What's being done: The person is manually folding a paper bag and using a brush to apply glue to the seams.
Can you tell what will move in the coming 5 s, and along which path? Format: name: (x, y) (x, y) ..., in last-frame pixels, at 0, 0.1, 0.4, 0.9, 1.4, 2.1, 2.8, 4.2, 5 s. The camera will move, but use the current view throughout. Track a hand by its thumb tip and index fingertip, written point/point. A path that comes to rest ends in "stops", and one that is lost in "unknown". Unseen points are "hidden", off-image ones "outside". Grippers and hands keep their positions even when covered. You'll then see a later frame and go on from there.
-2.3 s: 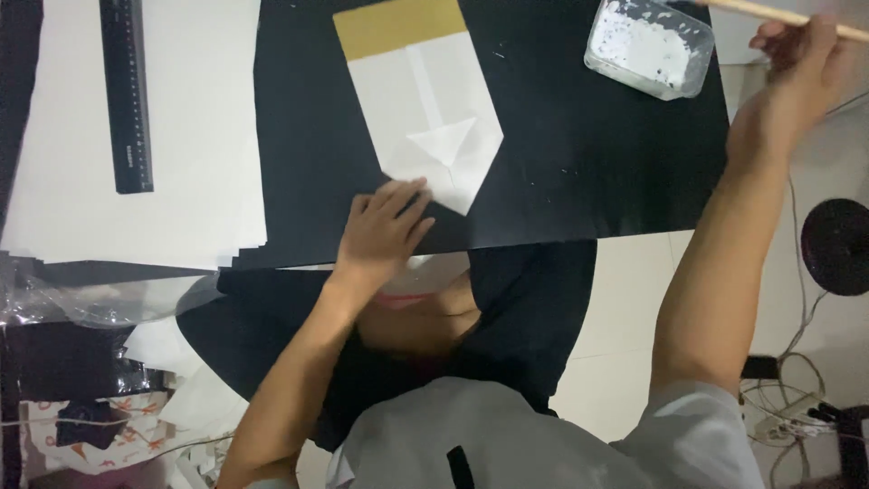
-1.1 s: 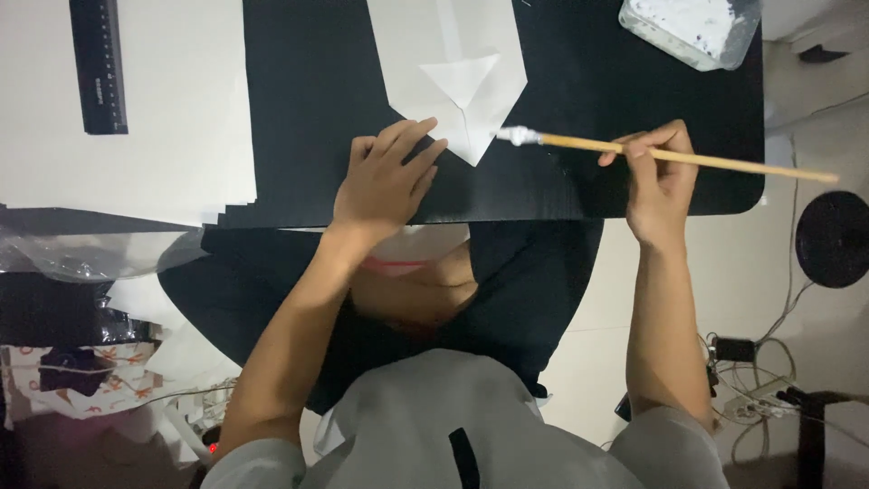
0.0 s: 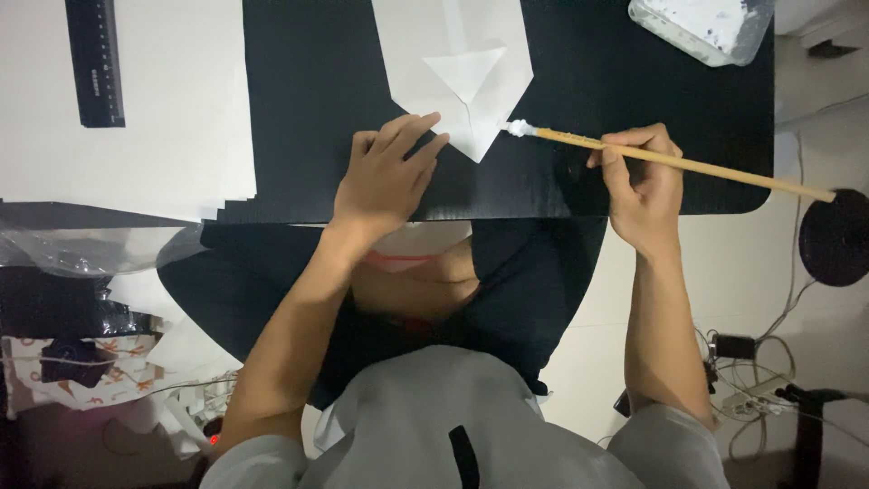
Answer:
long wooden glue brush: (668, 160) (666, 164) (670, 161) (668, 159) (671, 158) (658, 127) (620, 123) hidden hidden
left hand: (432, 158)/(446, 139) (433, 158)/(446, 139) (428, 160)/(448, 140) (427, 160)/(448, 139) (428, 154)/(446, 139) (424, 155)/(439, 133) (418, 150)/(438, 125) (410, 153)/(433, 125) (412, 153)/(435, 122)
right hand: (611, 146)/(608, 141) (606, 150)/(602, 146) (605, 146)/(601, 141) (599, 147)/(597, 141) (599, 139)/(596, 131) (591, 114)/(582, 115) (559, 116)/(550, 121) outside outside

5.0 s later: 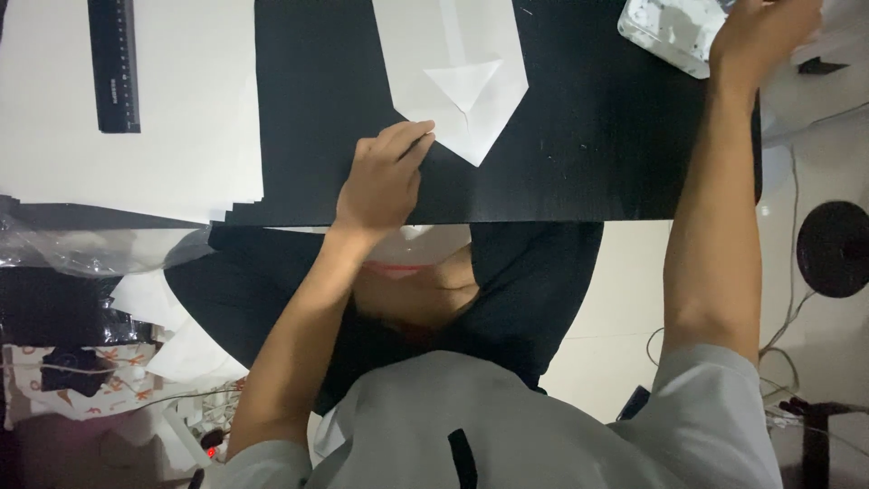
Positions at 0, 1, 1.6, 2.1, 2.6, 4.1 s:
long wooden glue brush: hidden (618, 59) (576, 62) (563, 57) (555, 59) (555, 63)
right hand: outside (602, 54)/(591, 64) (550, 69)/(544, 74) (541, 63)/(535, 67) (537, 63)/(534, 68) (529, 70)/(530, 71)

